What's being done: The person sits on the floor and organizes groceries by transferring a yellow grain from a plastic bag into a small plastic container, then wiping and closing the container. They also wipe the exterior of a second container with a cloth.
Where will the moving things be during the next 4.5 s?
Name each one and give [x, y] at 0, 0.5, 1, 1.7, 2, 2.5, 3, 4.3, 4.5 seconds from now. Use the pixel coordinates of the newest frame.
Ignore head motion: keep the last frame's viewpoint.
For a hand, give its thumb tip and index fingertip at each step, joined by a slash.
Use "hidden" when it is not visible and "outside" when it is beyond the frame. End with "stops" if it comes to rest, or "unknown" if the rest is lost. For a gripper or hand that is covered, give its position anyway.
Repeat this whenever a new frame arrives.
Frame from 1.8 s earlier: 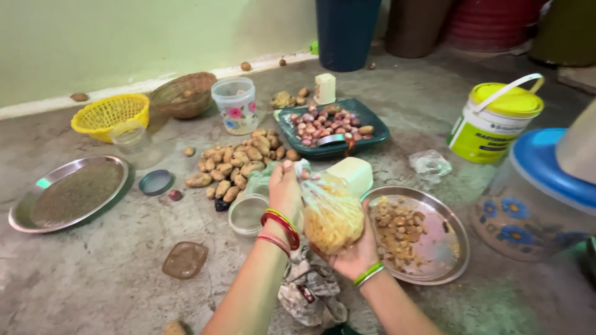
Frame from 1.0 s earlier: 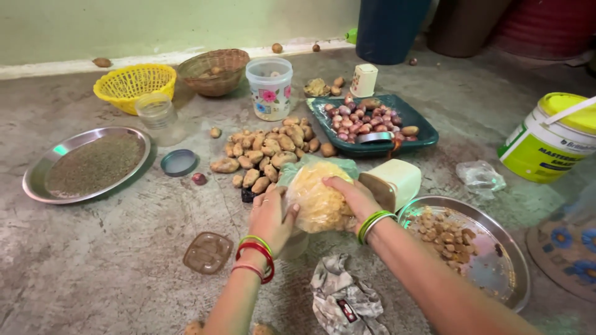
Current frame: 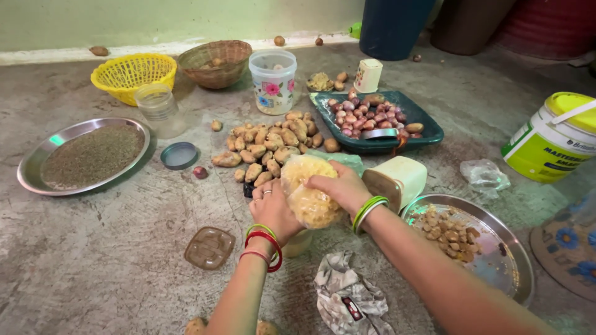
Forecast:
clear plastic pasta bag: [310, 191] [302, 192] [300, 191] [292, 187] [303, 193] [297, 202] [298, 207] [308, 198] [305, 202]
left hand: [315, 215]/[282, 179] [308, 213]/[271, 172] [295, 210]/[279, 180] [298, 212]/[277, 168] [297, 207]/[281, 181] [292, 212]/[282, 184] [290, 218]/[282, 184] [299, 213]/[276, 187] [287, 200]/[276, 196]
right hand: [309, 180]/[311, 168] [301, 188]/[303, 179] [296, 206]/[316, 165] [298, 212]/[296, 193] [304, 199]/[326, 159] [300, 213]/[303, 179] [301, 216]/[299, 184] [323, 193]/[325, 181] [321, 184]/[321, 172]

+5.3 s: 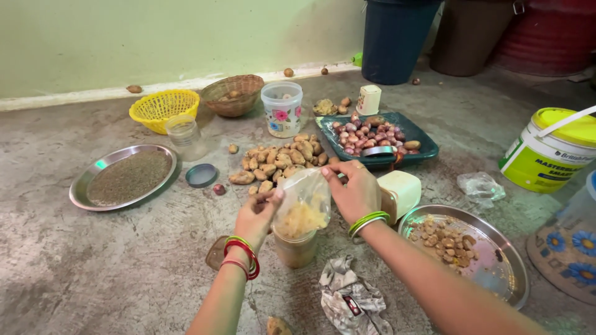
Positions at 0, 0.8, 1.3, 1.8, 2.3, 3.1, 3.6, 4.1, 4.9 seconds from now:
clear plastic pasta bag: [302, 203] [307, 204] [297, 196] [292, 197] [277, 191] [265, 187] [268, 183] [242, 200] [254, 203]
round clear plastic jar: [296, 245] [296, 245] [296, 245] [296, 245] [296, 245] [296, 245] [296, 245] [295, 237] [305, 235]
left hand: [282, 198]/[273, 201] [295, 223]/[288, 203] [257, 188]/[254, 191] [290, 209]/[280, 189] [264, 193]/[258, 181] [249, 194]/[242, 182] [250, 196]/[243, 187] [263, 220]/[242, 203] [295, 225]/[299, 207]
right hand: [323, 172]/[328, 170] [313, 211]/[329, 180] [314, 180]/[327, 165] [310, 205]/[310, 166] [312, 202]/[316, 198] [312, 201]/[315, 198] [318, 200]/[321, 192] [306, 228]/[309, 211] [340, 214]/[336, 209]

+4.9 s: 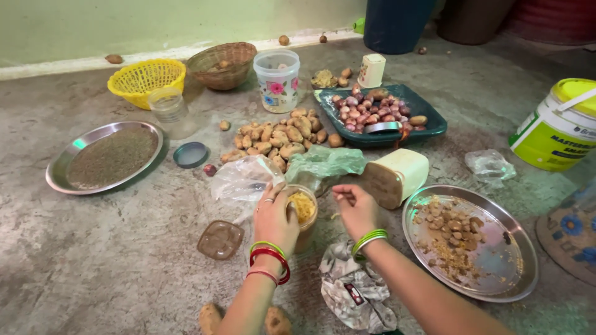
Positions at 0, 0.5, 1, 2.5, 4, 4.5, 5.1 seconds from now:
round dark grey lid: [190, 154] [190, 154] [190, 154] [190, 154] [190, 154] [199, 197] [228, 185]
left hand: [290, 209]/[294, 190] [348, 218]/[349, 207] [336, 230]/[338, 222] [261, 214]/[259, 194] [199, 200]/[188, 161] [202, 208]/[196, 201] [200, 177]/[209, 187]
right hand: [338, 196]/[334, 191] [355, 212]/[353, 206] [354, 234]/[352, 219] [270, 213]/[267, 198] [202, 209]/[195, 162] [209, 220]/[205, 188] [210, 212]/[214, 152]

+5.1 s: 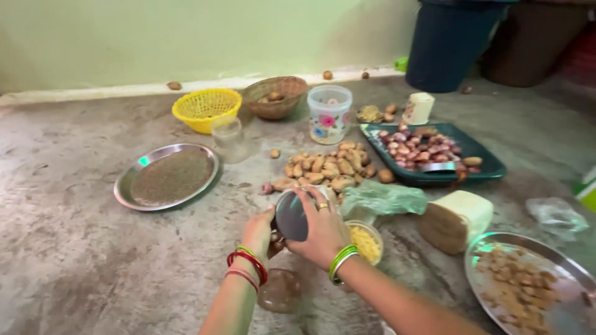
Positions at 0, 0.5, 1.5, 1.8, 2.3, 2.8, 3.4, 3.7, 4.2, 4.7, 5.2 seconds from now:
round dark grey lid: [293, 215] [366, 219] [401, 262] [410, 260] hidden hidden hidden [511, 245] [451, 229] [452, 231] [450, 220]
crumpled grey patterned cloth: outside outside [450, 295] [462, 306] [514, 255] [548, 230] [540, 220] [489, 255] [485, 262] [488, 235] [472, 241]
left hand: [270, 206]/[278, 216] [357, 208]/[352, 215] [390, 238]/[397, 245] [400, 238]/[406, 245] [450, 233]/[474, 229] [468, 208]/[484, 207] [459, 204]/[478, 202] [521, 235]/[525, 228] [422, 213]/[436, 210] [445, 201]/[478, 204] [451, 191]/[470, 200]
right hand: [289, 245]/[298, 185] [365, 255]/[390, 187] [439, 288]/[453, 261] [439, 314]/[441, 273] [469, 240]/[467, 222] [518, 219]/[505, 199] [507, 220]/[494, 207] [493, 210]/[474, 211] [516, 223]/[489, 228] [496, 221]/[510, 207] [494, 249]/[482, 226]

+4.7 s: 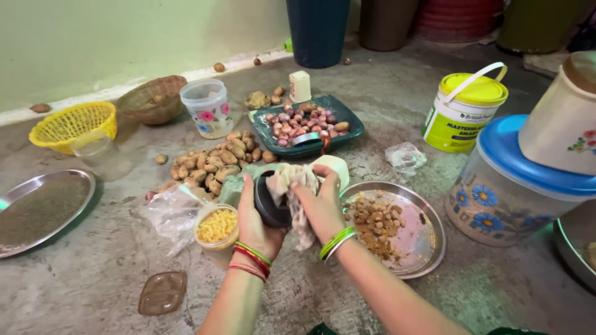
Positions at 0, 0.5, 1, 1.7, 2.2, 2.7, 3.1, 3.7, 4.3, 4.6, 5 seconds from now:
round clear plastic jar: [219, 233] [219, 233] [219, 233] [219, 233] [219, 233] [219, 233] [219, 233] [219, 233] [205, 263] [209, 259] [241, 236]
round dark grey lid: [272, 199] [272, 190] [273, 189] [267, 201] [225, 219] [213, 227] [215, 233] [213, 237] [211, 234] [209, 232] [246, 219]
crumpled grey patterned cloth: [296, 195] [273, 205] [281, 182] [305, 279] [292, 276] stops
left hand: [248, 176]/[280, 171] [256, 166]/[278, 169] [261, 161]/[278, 156] [281, 192]/[267, 176] [215, 217]/[213, 198] [199, 213]/[203, 211] [208, 215]/[212, 217] [210, 218]/[214, 219] [201, 261]/[201, 222] [231, 270]/[203, 222] [257, 251]/[227, 208]
right hand: [298, 182]/[313, 167] [286, 207]/[270, 191] [284, 182]/[274, 170] [272, 236]/[287, 212] [219, 245]/[228, 194] [205, 253]/[214, 197] [206, 259]/[214, 204] [202, 262]/[213, 206] [202, 263]/[214, 205] [199, 265]/[214, 202] [241, 251]/[248, 198]

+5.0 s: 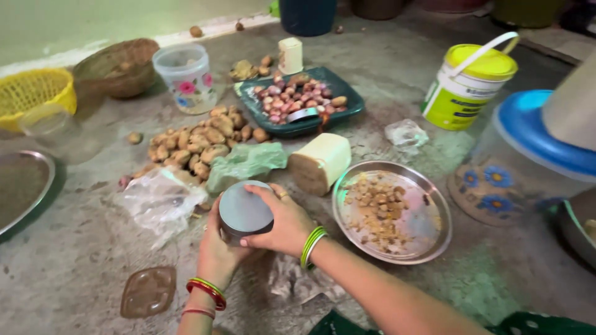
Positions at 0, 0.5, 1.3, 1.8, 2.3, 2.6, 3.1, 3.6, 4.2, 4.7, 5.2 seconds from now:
round clear plastic jar: [244, 229] [433, 194] [519, 236] [526, 243] stops
round dark grey lid: [247, 208] [432, 169] [549, 220] [559, 223] [559, 223] [559, 223] [559, 223] [559, 223] [559, 223] [559, 223] hidden
cream square plastic container: [323, 160] [323, 160] [323, 160] [323, 160] [323, 160] [318, 156] [311, 173] [256, 212] [240, 232] [242, 232] [246, 228]
brown square lid: [307, 173] [307, 173] [307, 173] [307, 173] [307, 173] [300, 171] [304, 186] [252, 206] [236, 215] [235, 219] [278, 193]
left hand: [259, 242]/[223, 195] [436, 208]/[401, 145] [550, 257]/[518, 197] [465, 227]/[449, 190] [318, 180]/[305, 162] [286, 173]/[274, 164] [296, 182]/[280, 170] [212, 222]/[209, 205] [241, 254]/[202, 208] [241, 241]/[200, 206] [255, 250]/[192, 207]
right hand: [244, 245]/[249, 185] [437, 205]/[452, 145] [556, 249]/[580, 198] [505, 207]/[527, 174] [343, 190]/[347, 163] [303, 181]/[313, 150] [322, 177]/[330, 160] [270, 201]/[278, 185] [216, 252]/[219, 212] [215, 247]/[225, 212] [288, 171]/[316, 153]

